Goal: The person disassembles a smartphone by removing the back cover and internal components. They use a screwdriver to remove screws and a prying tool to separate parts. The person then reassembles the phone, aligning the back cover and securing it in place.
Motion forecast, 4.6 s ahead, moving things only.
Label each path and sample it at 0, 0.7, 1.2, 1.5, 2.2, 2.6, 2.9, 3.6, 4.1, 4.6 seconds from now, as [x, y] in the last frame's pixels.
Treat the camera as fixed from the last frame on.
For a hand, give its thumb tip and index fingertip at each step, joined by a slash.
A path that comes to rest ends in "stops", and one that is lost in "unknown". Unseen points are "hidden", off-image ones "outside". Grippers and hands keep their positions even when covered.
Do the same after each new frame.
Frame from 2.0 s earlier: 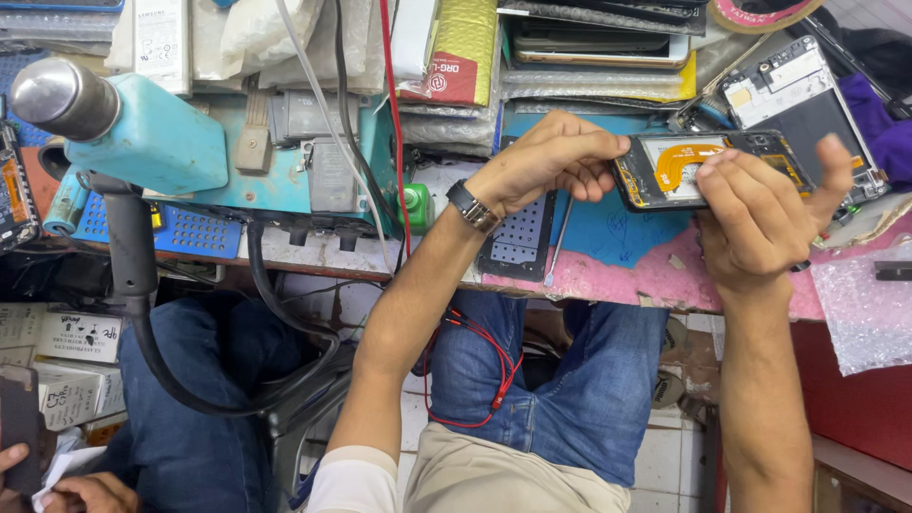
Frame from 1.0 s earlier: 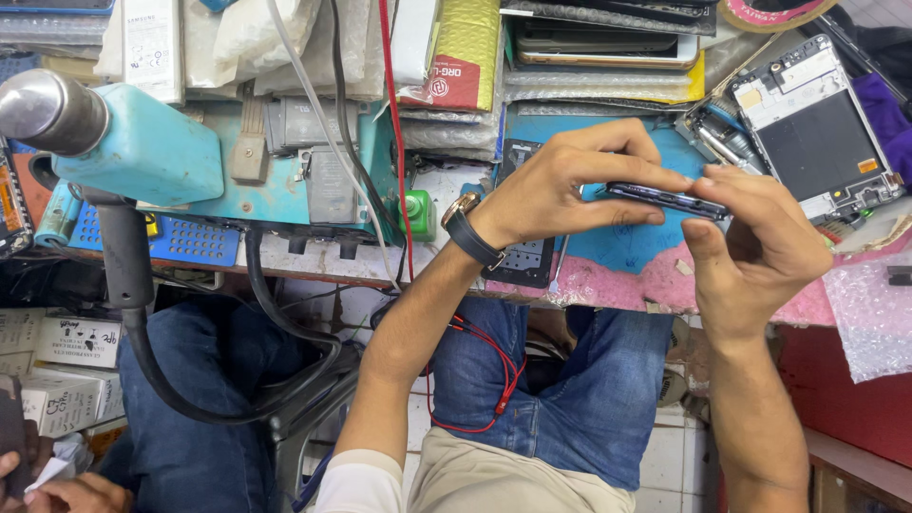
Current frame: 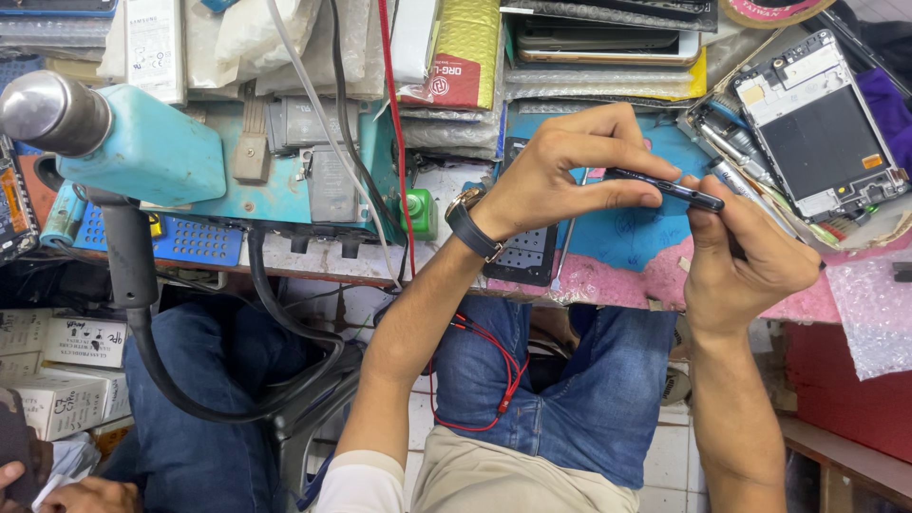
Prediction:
black smartphone with exposed back and orange flex cable: [664, 187] [620, 174] [620, 173] [616, 168] [627, 174] [627, 170] [635, 177] [627, 188] stops
left hand: [652, 208]/[676, 171] [642, 206]/[654, 171] [643, 201]/[649, 171] [643, 194]/[642, 167] [650, 193]/[658, 166] [652, 190]/[656, 160] [651, 196]/[654, 168] [659, 214]/[655, 191] [648, 207]/[659, 185] [648, 205]/[658, 183]
right hand: [687, 192]/[708, 175] [657, 202]/[667, 177] [648, 191]/[657, 160] [645, 180]/[657, 150] [655, 186]/[671, 178] [651, 178]/[667, 173] [657, 192]/[681, 180] [658, 193]/[675, 190] [678, 206]/[693, 204] [663, 195]/[682, 191]

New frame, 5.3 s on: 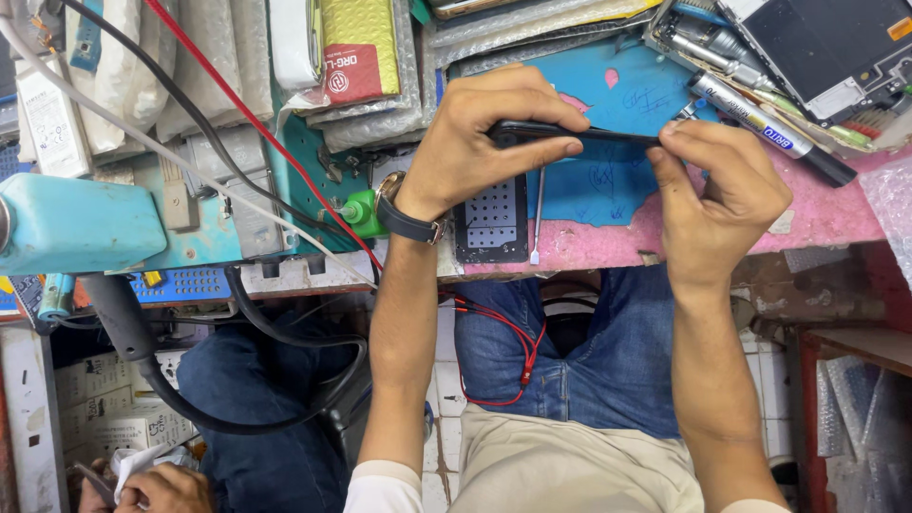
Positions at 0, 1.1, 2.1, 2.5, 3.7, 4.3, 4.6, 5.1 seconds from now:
black smartphone with exposed back and orange flex cable: [584, 135] [578, 110] [604, 155] [612, 184] [587, 179] [578, 164] [572, 167] [583, 183]
left hand: [574, 150]/[580, 121] [528, 76]/[529, 49] [583, 167]/[584, 142] [576, 194]/[580, 167] [587, 209]/[584, 188] [598, 203]/[597, 178] [599, 202]/[596, 183] [587, 216]/[583, 189]
right hand: [649, 144]/[665, 140] [690, 155]/[746, 98] [628, 179]/[643, 158] [619, 198]/[632, 164] [623, 211]/[639, 181] [633, 206]/[648, 174] [634, 203]/[645, 176] [643, 213]/[649, 188]

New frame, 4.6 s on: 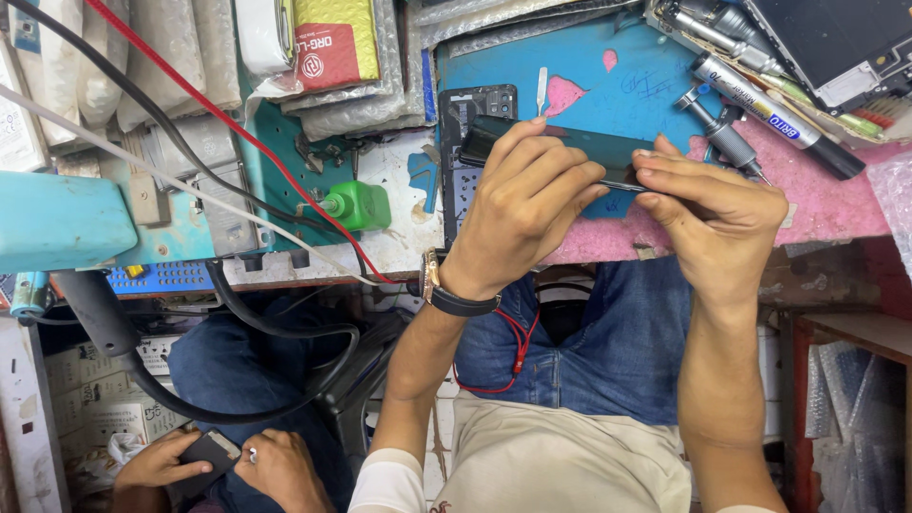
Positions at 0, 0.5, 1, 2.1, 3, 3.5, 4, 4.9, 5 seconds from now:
black smartphone with exposed back and orange flex cable: [573, 152] [583, 170] [583, 171] [602, 191] [621, 197] [621, 195] [619, 191] [568, 432] [558, 453]
left hand: [601, 191]/[597, 170] [587, 205]/[584, 177] [595, 215]/[591, 196] [578, 247]/[574, 221] [630, 274]/[621, 248] [613, 273]/[607, 242] [602, 265]/[598, 237] [532, 361]/[546, 337] [535, 384]/[546, 360]
right hand: [638, 191]/[651, 162] [647, 203]/[654, 176] [615, 204]/[629, 197] [602, 224]/[611, 226] [634, 261]/[632, 226] [616, 253]/[619, 216] [626, 257]/[612, 218] [592, 391]/[573, 372] [580, 415]/[564, 395]

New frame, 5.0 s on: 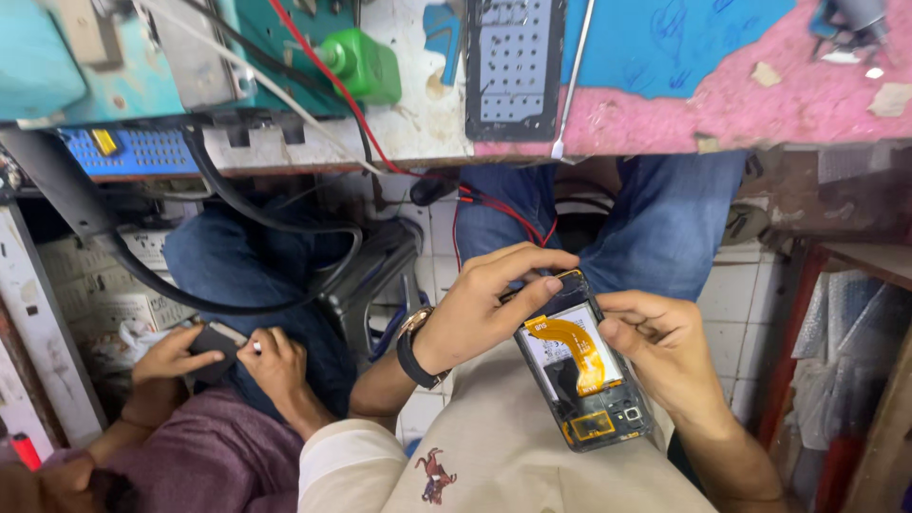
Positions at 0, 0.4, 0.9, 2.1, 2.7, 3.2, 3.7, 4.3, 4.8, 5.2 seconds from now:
black smartphone with exposed back and orange flex cable: [577, 359] [544, 391] [542, 386] [539, 390] [544, 388] [543, 395] [554, 392] [554, 377] [555, 378] [550, 386]
left hand: [561, 283]/[575, 257] [544, 367]/[554, 335] [543, 365]/[550, 324] [533, 377]/[534, 343] [542, 376]/[529, 337] [543, 381]/[512, 339] [554, 372]/[516, 329] [539, 362]/[549, 323] [540, 361]/[567, 313] [555, 363]/[581, 330]
right hand: [603, 321]/[584, 301] [563, 375]/[557, 349] [558, 374]/[556, 337] [550, 369]/[545, 348] [588, 350]/[524, 345] [586, 360]/[523, 336] [600, 364]/[539, 326] [542, 384]/[560, 300] [539, 390]/[565, 311] [548, 386]/[564, 310]

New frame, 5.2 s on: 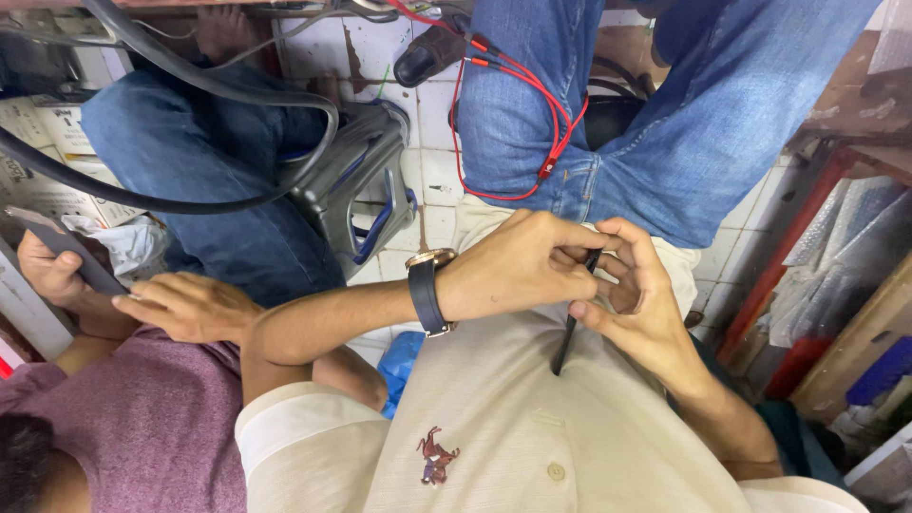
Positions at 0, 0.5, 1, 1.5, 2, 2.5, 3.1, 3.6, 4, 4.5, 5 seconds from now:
black smartphone with exposed back and orange flex cable: [574, 311] [565, 317] [569, 322] [575, 332] [584, 317] [584, 317] [597, 312] [628, 284] [620, 283] stops
left hand: [589, 285]/[620, 247] [602, 273]/[607, 261] [628, 268]/[598, 244] [633, 262]/[614, 239] [637, 253]/[604, 232] [632, 254]/[604, 228] [635, 253]/[654, 251] [609, 296]/[616, 282] [587, 336]/[605, 309] [589, 332]/[590, 318] [584, 344]/[588, 319]
right hand: [570, 310]/[595, 225] [584, 302]/[590, 223] [592, 304]/[593, 224] [608, 304]/[606, 226] [601, 296]/[597, 216] [599, 301]/[593, 214] [622, 288]/[615, 219] [654, 274]/[655, 214] [645, 265]/[652, 215] [633, 269]/[649, 220] [637, 272]/[650, 228]

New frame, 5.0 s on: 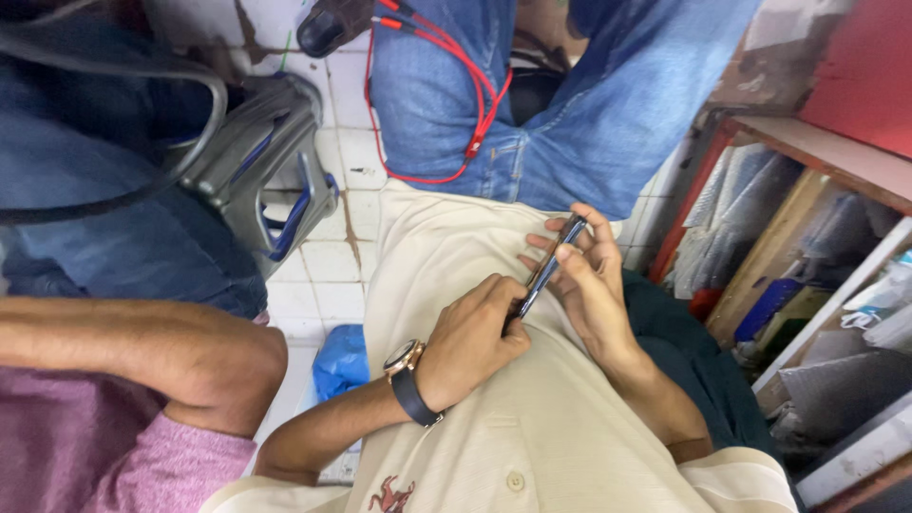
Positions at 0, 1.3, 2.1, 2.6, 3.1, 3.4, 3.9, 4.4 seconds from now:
black smartphone with exposed back and orange flex cable: [547, 268] [589, 222] [666, 184] [652, 192] outside outside outside outside
left hand: [516, 324]/[519, 299] [605, 249]/[627, 211] [549, 286]/[566, 244] [570, 295]/[575, 237] [866, 159]/outside outside outside outside
right hand: [562, 249]/[572, 206] [576, 208]/[587, 179] [760, 198]/[770, 56] [742, 185]/[739, 42] outside outside outside outside

